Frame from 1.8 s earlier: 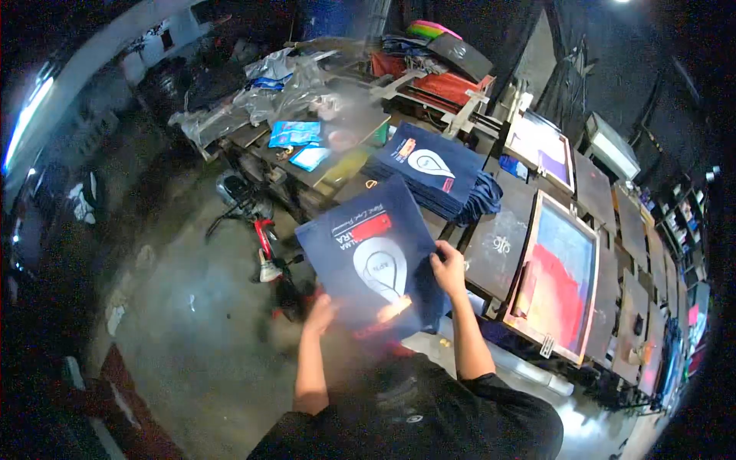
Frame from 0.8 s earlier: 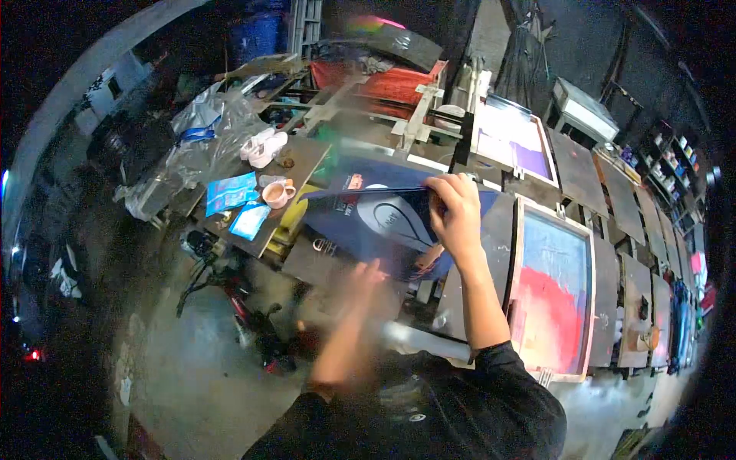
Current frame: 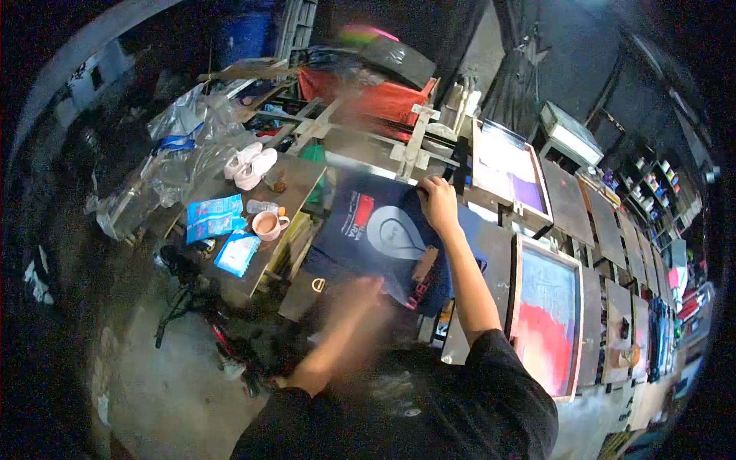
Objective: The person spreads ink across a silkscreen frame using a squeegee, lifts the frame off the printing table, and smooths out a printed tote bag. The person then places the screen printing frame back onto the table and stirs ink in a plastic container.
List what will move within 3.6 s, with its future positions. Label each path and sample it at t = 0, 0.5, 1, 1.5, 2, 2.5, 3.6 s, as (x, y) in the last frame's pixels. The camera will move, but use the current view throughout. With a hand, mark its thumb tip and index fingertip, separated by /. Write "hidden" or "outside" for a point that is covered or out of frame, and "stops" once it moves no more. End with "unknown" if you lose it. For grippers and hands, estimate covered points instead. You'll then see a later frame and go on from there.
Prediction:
navy tote bag with white drop logo and red patch: (389, 236) (375, 244) (374, 238) (376, 237) (375, 239) (381, 242) (381, 242)
left hand: (382, 282)/(376, 294) (376, 280)/(377, 295) (380, 272)/(378, 290) (400, 260)/(392, 255) (393, 270)/(385, 254) (397, 274)/(390, 259) (449, 342)/(453, 331)
right hand: (421, 191)/(421, 186) (399, 212)/(400, 207) (397, 207)/(398, 199) (398, 206)/(406, 206) (396, 206)/(404, 207) (475, 251)/(477, 249) (446, 328)/(453, 313)

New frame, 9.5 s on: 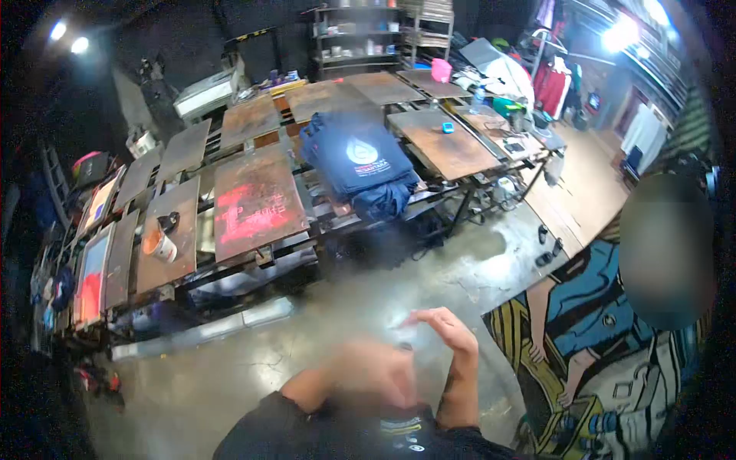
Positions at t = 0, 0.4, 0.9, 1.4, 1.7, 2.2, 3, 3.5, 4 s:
left hand: (393, 401)/(394, 405) (504, 295)/(500, 263) (481, 223)/(475, 194) (401, 175)/(381, 156) (380, 149)/(374, 155) (350, 142)/(338, 158) (408, 148)/(388, 139) (403, 155)/(390, 140) (407, 154)/(392, 144)
right hand: (424, 317)/(405, 325) (509, 250)/(512, 245) (485, 202)/(487, 188) (405, 168)/(408, 151) (395, 136)/(400, 150) (395, 127)/(396, 148) (424, 127)/(425, 142) (420, 143)/(422, 151) (414, 151)/(412, 153)

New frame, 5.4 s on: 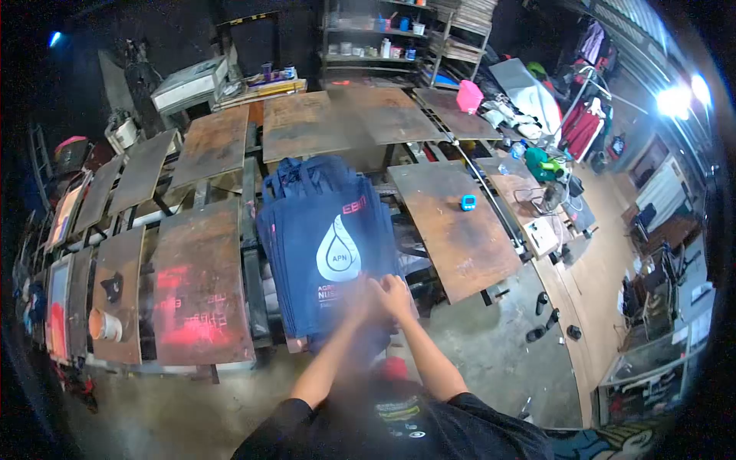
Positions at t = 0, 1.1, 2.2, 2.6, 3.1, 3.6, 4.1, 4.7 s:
navy tote bag with white drop logo and lettering: (337, 253) (339, 255) (343, 254) (342, 267) (334, 269) (279, 274) (303, 280) (377, 249)
left hand: (373, 288)/(373, 280) (364, 289)/(361, 281) (379, 291)/(379, 285) (378, 314)/(376, 311) (363, 337)/(363, 319) (279, 290)/(259, 266) (329, 283)/(321, 269) (432, 253)/(419, 223)
right hand: (374, 283)/(385, 285) (383, 289)/(388, 286) (382, 280)/(385, 270) (356, 248)/(371, 233) (345, 203)/(346, 198) (298, 281)/(305, 261) (340, 282)/(335, 272) (440, 215)/(433, 216)

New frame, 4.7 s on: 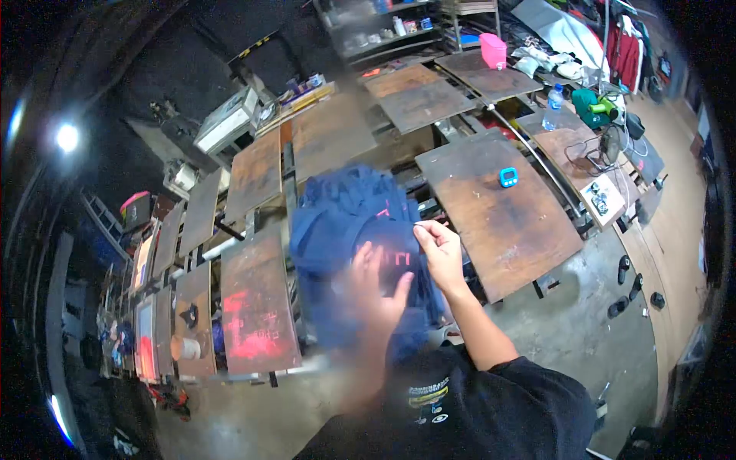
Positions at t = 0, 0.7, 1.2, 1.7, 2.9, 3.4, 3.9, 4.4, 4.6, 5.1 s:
navy tote bag with white drop logo and lettering: (366, 270) (402, 263) (316, 315) (301, 353) (332, 391) outside outside outside outside outside
left hand: (408, 275)/(379, 248) (397, 283)/(396, 280) (286, 318)/(296, 301) (318, 428)/(315, 423) (321, 414)/(316, 404) outside outside outside outside outside
right hand: (416, 228)/(411, 229) (444, 210)/(434, 207) (394, 301)/(394, 301) (383, 295)/(383, 293) (356, 377)/(346, 360) (332, 457)/(323, 450) outside (306, 458)/outside (321, 456)/(330, 459) (342, 457)/(335, 441)

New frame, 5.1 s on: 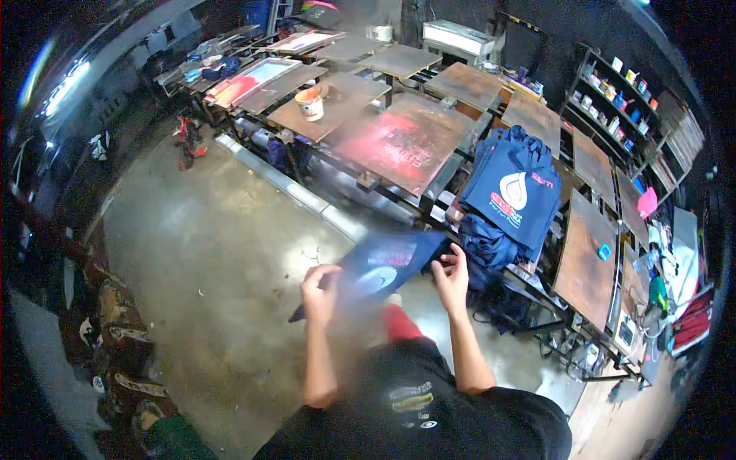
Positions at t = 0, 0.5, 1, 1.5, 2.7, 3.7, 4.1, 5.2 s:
navy tote bag with white drop logo and lettering: (377, 274) (300, 270) (251, 201) (264, 193) (237, 185) (338, 82) (387, 114) (383, 129)
left hand: (335, 275)/(336, 271) (288, 260)/(289, 255) (255, 262)/(258, 264) (244, 221)/(239, 213) (215, 197)/(214, 187) (301, 92)/(299, 84) (351, 128)/(347, 112) (340, 147)/(341, 147)
right hand: (435, 265)/(453, 245) (319, 250)/(322, 249) (257, 173)/(256, 173) (297, 182)/(301, 171) (264, 201)/(259, 192) (382, 117)/(379, 111) (396, 146)/(410, 143) (393, 157)/(400, 158)

